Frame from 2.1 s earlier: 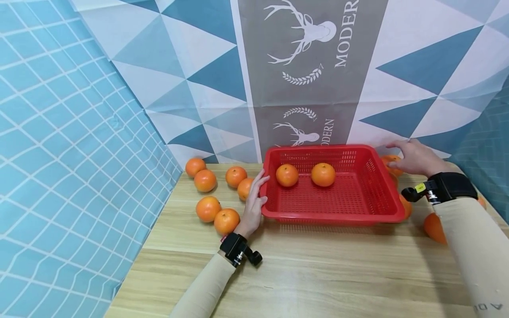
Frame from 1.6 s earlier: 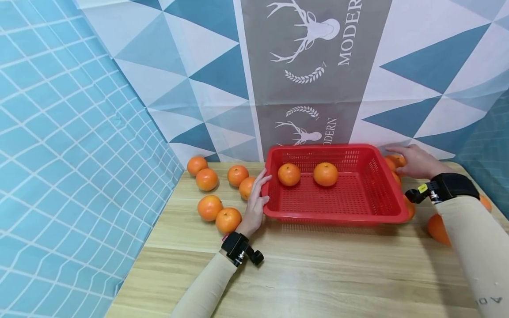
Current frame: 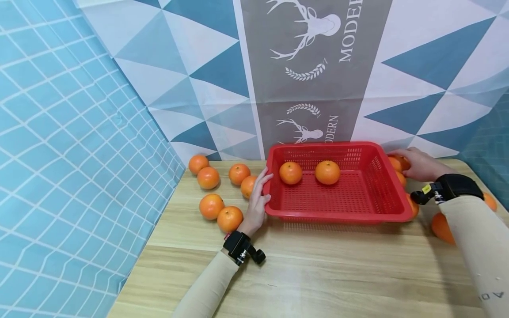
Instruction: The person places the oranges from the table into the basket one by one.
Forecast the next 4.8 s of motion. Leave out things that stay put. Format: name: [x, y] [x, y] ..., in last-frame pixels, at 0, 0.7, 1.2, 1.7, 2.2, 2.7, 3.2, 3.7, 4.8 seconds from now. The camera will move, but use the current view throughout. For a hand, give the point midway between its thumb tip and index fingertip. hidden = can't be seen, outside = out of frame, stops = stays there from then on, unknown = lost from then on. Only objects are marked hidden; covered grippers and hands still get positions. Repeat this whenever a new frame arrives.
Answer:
orange: [398, 164] [400, 159] [399, 153] [398, 145] [389, 142] [373, 147] [366, 153] [356, 165] [353, 173]
right hand: [394, 168] [399, 163] [397, 155] [398, 146] [388, 143] [369, 149] [361, 155] [352, 166] [348, 176]

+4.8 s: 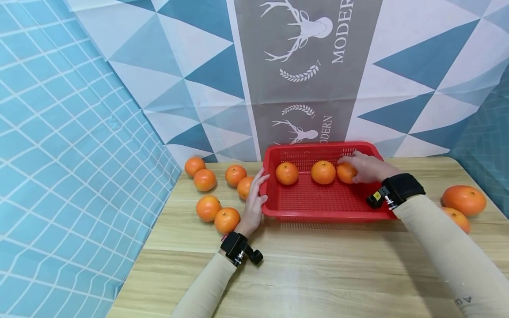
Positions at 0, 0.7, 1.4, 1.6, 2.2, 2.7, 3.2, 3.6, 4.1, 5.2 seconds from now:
right hand: [343, 175] [343, 175] [349, 165] [351, 163] [373, 157] [394, 163] [403, 169] [394, 173] [383, 174] unknown

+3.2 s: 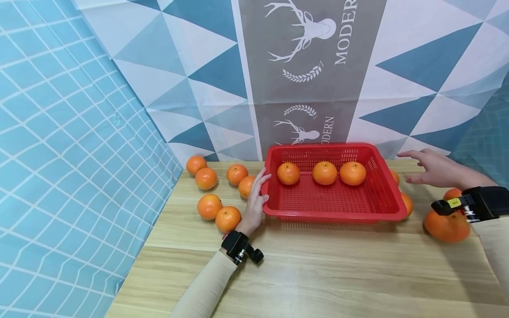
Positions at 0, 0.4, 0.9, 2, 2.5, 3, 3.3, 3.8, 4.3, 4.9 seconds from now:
orange: [395, 178] [395, 178] [395, 178] hidden [399, 177] [405, 179] [406, 177] [410, 167] [416, 144] [403, 148]
right hand: [404, 171] [395, 174] [384, 175] unknown

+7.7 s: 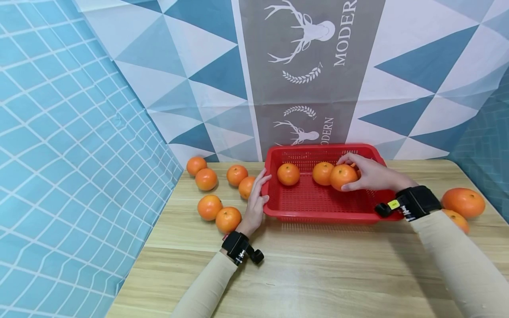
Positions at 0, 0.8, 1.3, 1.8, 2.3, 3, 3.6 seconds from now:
orange: [344, 178] [342, 185] [343, 190] stops
right hand: [337, 178] [339, 187] [339, 191] [339, 192] [340, 187] [356, 173] [390, 169]

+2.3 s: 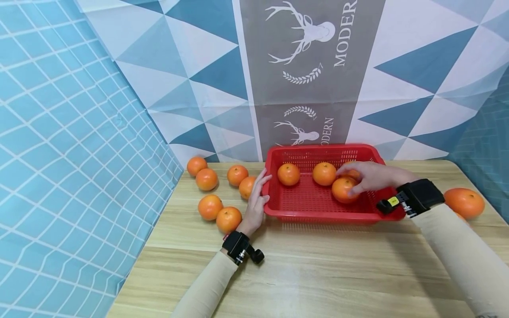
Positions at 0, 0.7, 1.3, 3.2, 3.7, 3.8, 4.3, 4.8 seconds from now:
right hand: [340, 187] [356, 173] [390, 169] [430, 212] [427, 221] [427, 223] [430, 230] [429, 229]

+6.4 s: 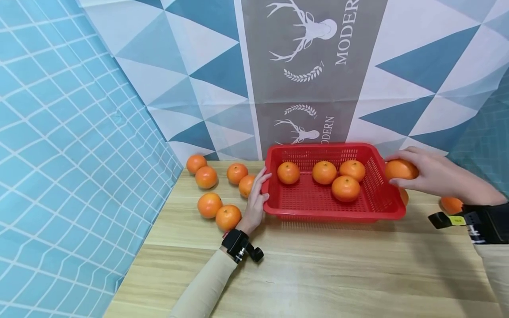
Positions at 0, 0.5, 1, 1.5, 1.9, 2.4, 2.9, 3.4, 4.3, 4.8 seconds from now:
orange: [402, 171] [362, 168] [327, 166] [306, 167] [305, 173] [305, 179] [306, 184] stops
right hand: [388, 175] [349, 172] [315, 171] [294, 174] [293, 177] [294, 184] [296, 191] [295, 189] [303, 178] [330, 171]

